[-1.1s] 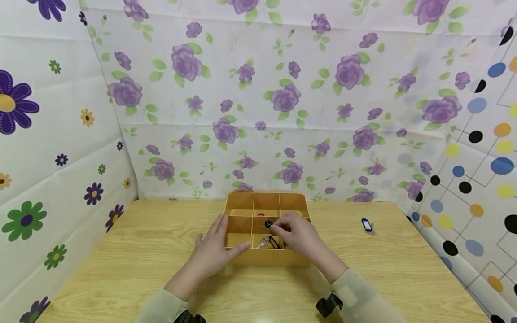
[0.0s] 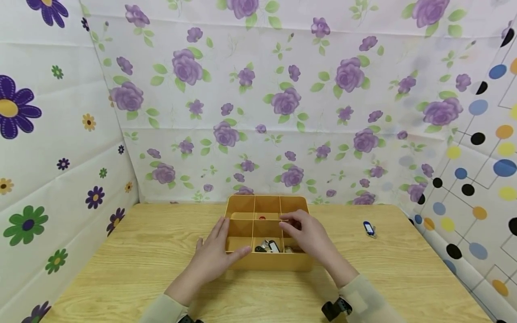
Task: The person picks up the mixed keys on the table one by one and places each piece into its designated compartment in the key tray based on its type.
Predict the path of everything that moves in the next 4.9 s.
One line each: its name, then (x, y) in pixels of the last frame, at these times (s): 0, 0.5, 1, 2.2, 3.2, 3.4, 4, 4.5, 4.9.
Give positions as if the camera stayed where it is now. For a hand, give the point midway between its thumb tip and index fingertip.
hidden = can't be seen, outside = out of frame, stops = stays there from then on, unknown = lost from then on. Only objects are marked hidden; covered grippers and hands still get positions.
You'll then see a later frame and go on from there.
right hand: (276, 221) (292, 218) (312, 216) (346, 219) (364, 222) (367, 223) (369, 226) (368, 228) (366, 231)

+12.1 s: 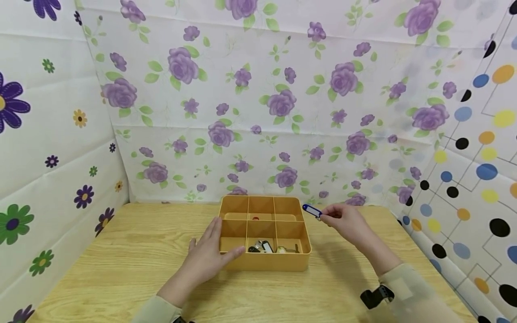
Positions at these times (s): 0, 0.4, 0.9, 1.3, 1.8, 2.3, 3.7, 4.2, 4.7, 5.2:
key with blue label tag: (312, 211) (301, 211) (285, 213) (273, 216) (261, 220) (254, 222) (229, 249) stops
right hand: (315, 216) (305, 216) (292, 217) (280, 220) (268, 222) (260, 225) (241, 229) (263, 226) (284, 225) unknown

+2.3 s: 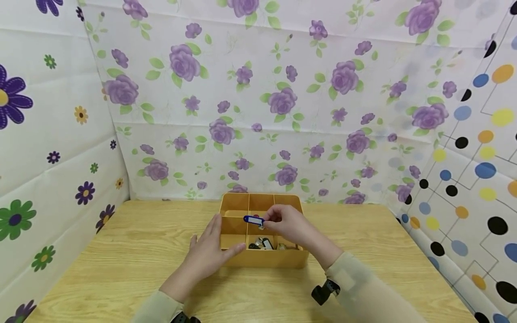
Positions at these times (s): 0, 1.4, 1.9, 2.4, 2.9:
key with blue label tag: (254, 220) (230, 246) stops
right hand: (261, 222) (242, 226) (264, 224) (285, 223) unknown

